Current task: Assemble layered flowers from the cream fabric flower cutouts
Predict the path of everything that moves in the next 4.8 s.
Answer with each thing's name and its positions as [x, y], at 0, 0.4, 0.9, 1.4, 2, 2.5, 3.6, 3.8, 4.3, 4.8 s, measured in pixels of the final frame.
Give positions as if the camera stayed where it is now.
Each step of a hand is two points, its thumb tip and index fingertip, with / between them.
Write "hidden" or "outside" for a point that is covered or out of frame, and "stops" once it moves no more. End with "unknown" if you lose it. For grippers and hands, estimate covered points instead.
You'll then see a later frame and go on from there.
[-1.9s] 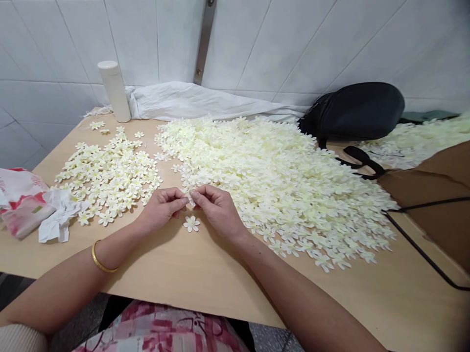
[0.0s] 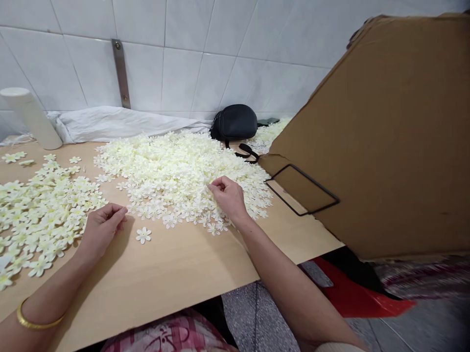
small stack of cream flower cutouts: [144, 235] [141, 240] [136, 218] [136, 215] [139, 220] [144, 239] [146, 243] stops
cream fabric flower cutout: hidden hidden hidden hidden hidden [138, 209] [139, 209] [161, 183] [173, 182] hidden
left hand: [128, 209]/[126, 218] [124, 209]/[123, 219] [136, 214]/[135, 222] [135, 214]/[134, 215] [144, 220]/[135, 224] [148, 237]/[142, 240] [133, 212]/[129, 219] [135, 214]/[131, 221] stops
right hand: [209, 184]/[213, 190] [145, 235]/[146, 236] [136, 218]/[135, 217] [132, 214]/[137, 214] [135, 209]/[145, 223] [138, 203]/[147, 215] [146, 202]/[146, 211] [166, 179]/[168, 186] [177, 179]/[176, 183] [149, 245]/[149, 244]

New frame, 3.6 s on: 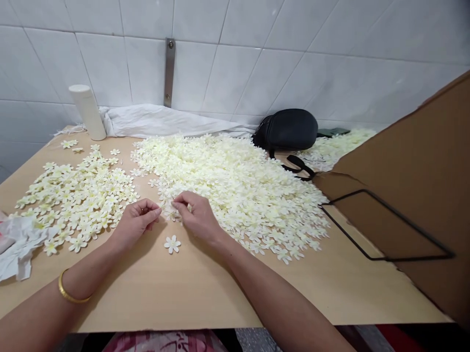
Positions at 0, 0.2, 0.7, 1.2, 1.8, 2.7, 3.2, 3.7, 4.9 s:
small stack of cream flower cutouts: [173, 244] [173, 244] [173, 244] [171, 243] [169, 220] [172, 218] [171, 242] stops
cream fabric flower cutout: [169, 207] [196, 184] [207, 185] hidden hidden hidden hidden hidden hidden
cream fabric flower cutout: hidden hidden hidden hidden hidden hidden [169, 209] [167, 217] [245, 194]
left hand: [164, 210]/[158, 216] [165, 211]/[160, 218] [165, 210]/[159, 218] [163, 211]/[159, 220] [171, 223]/[168, 226] [173, 222]/[167, 222] [171, 242]/[167, 243] [167, 218]/[160, 223] [166, 212]/[159, 220]
right hand: [177, 202]/[176, 210] [201, 181]/[203, 189] [212, 183]/[209, 186] [174, 247]/[174, 245] [170, 221]/[168, 223] [171, 205]/[181, 219] [169, 204]/[176, 216] [169, 209]/[172, 218] [252, 192]/[253, 198]

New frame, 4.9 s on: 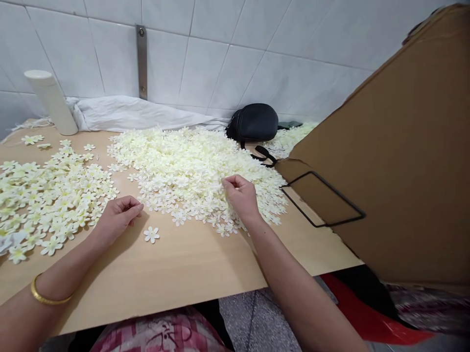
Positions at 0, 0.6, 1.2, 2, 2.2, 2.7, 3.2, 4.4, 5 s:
small stack of cream flower cutouts: [151, 235] [151, 235] [151, 235] [148, 238] [149, 230] [139, 202] [147, 206] [152, 222] [151, 222]
cream fabric flower cutout: hidden hidden hidden hidden hidden hidden hidden [150, 196] [143, 205]
left hand: [147, 205]/[141, 214] [148, 209]/[144, 217] [151, 215]/[151, 218] [136, 202]/[137, 209] [140, 205]/[138, 209] [142, 203]/[138, 210] [147, 207]/[146, 210] [150, 220]/[149, 225] [140, 202]/[137, 213]
right hand: [226, 180]/[227, 185] [180, 201]/[176, 205] [179, 205]/[178, 210] [152, 238]/[155, 236] [150, 231]/[153, 235] [143, 206]/[140, 201] [148, 200]/[149, 207] [147, 194]/[153, 204] [144, 200]/[146, 207]

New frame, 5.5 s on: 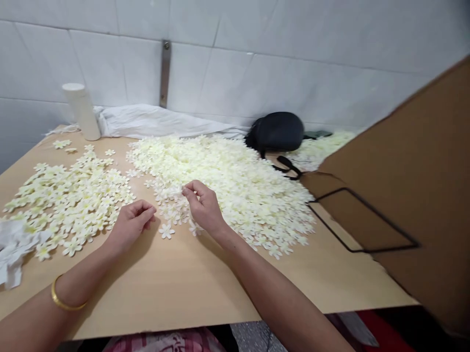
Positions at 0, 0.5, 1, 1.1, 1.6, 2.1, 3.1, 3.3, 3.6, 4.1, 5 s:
small stack of cream flower cutouts: [167, 231] [167, 231] [167, 231] [167, 231] [167, 234] [166, 219] [165, 217] [165, 219] [167, 219] [168, 218] [168, 214]
cream fabric flower cutout: [179, 192] [248, 182] hidden hidden hidden hidden hidden hidden hidden hidden hidden
left hand: [158, 209]/[154, 219] [161, 209]/[156, 219] [159, 209]/[155, 218] [158, 209]/[154, 218] [159, 212]/[157, 220] [164, 213]/[160, 223] [172, 223]/[163, 223] [171, 221]/[161, 225] [171, 219]/[160, 228] [170, 218]/[164, 231] [169, 218]/[165, 214]
right hand: [186, 188]/[187, 197] [251, 175]/[251, 185] [217, 188]/[211, 186] [205, 195]/[199, 196] [169, 230]/[168, 236] [171, 217]/[171, 222] [169, 210]/[175, 220] [168, 209]/[176, 222] [167, 204]/[177, 222] [166, 210]/[170, 217] [171, 206]/[177, 216]

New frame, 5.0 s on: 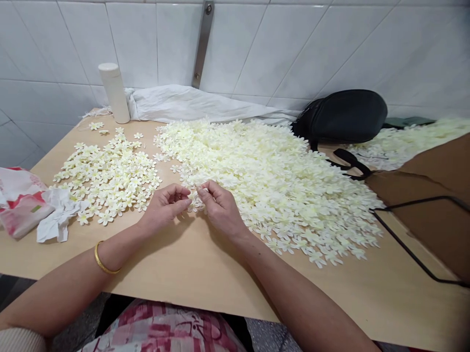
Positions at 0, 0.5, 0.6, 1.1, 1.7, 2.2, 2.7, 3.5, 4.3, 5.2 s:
small stack of cream flower cutouts: [195, 197] [196, 201] [196, 203] [190, 223] [188, 224] [188, 224] [188, 224] [191, 202] [190, 196] [188, 201]
cream fabric flower cutout: hidden hidden hidden [197, 190] [189, 196] [209, 179] [267, 159] hidden hidden hidden
left hand: [195, 202]/[191, 197] [199, 205]/[192, 205] [198, 204]/[191, 207] [192, 219]/[187, 220] [185, 195]/[181, 201] [184, 194]/[180, 201] [184, 194]/[180, 200] [192, 198]/[188, 205] [195, 200]/[187, 199] [190, 194]/[183, 207]
right hand: [198, 189]/[203, 200] [195, 186]/[206, 206] [194, 187]/[206, 207] [200, 184]/[206, 202] [199, 187]/[197, 196] [221, 178]/[220, 185] [273, 158]/[266, 161] [194, 197]/[193, 201] [193, 191]/[199, 202] [188, 192]/[191, 202]

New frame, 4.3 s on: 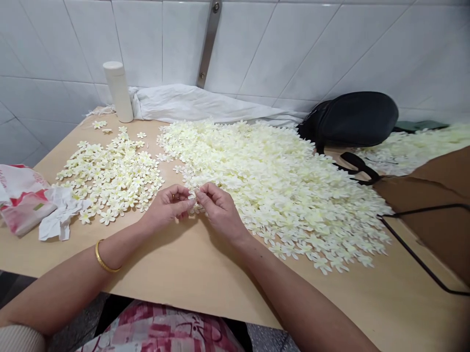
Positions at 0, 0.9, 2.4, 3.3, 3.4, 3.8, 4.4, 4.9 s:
small stack of cream flower cutouts: [193, 198] [191, 203] [190, 216] [190, 216] [190, 216] [190, 216] [185, 209] [196, 201]
cream fabric flower cutout: hidden hidden [191, 198] [293, 179] [297, 180] hidden hidden hidden
left hand: [198, 202]/[190, 200] [193, 195]/[185, 208] [195, 199]/[192, 203] [192, 191]/[188, 192] [190, 191]/[187, 192] [189, 192]/[187, 195] [186, 195]/[186, 203] [196, 199]/[194, 204]
right hand: [197, 192]/[202, 204] [191, 194]/[194, 203] [194, 196]/[196, 203] [299, 180]/[297, 185] [303, 181]/[297, 183] [271, 188]/[263, 192] [189, 210]/[189, 216] [196, 205]/[190, 194]

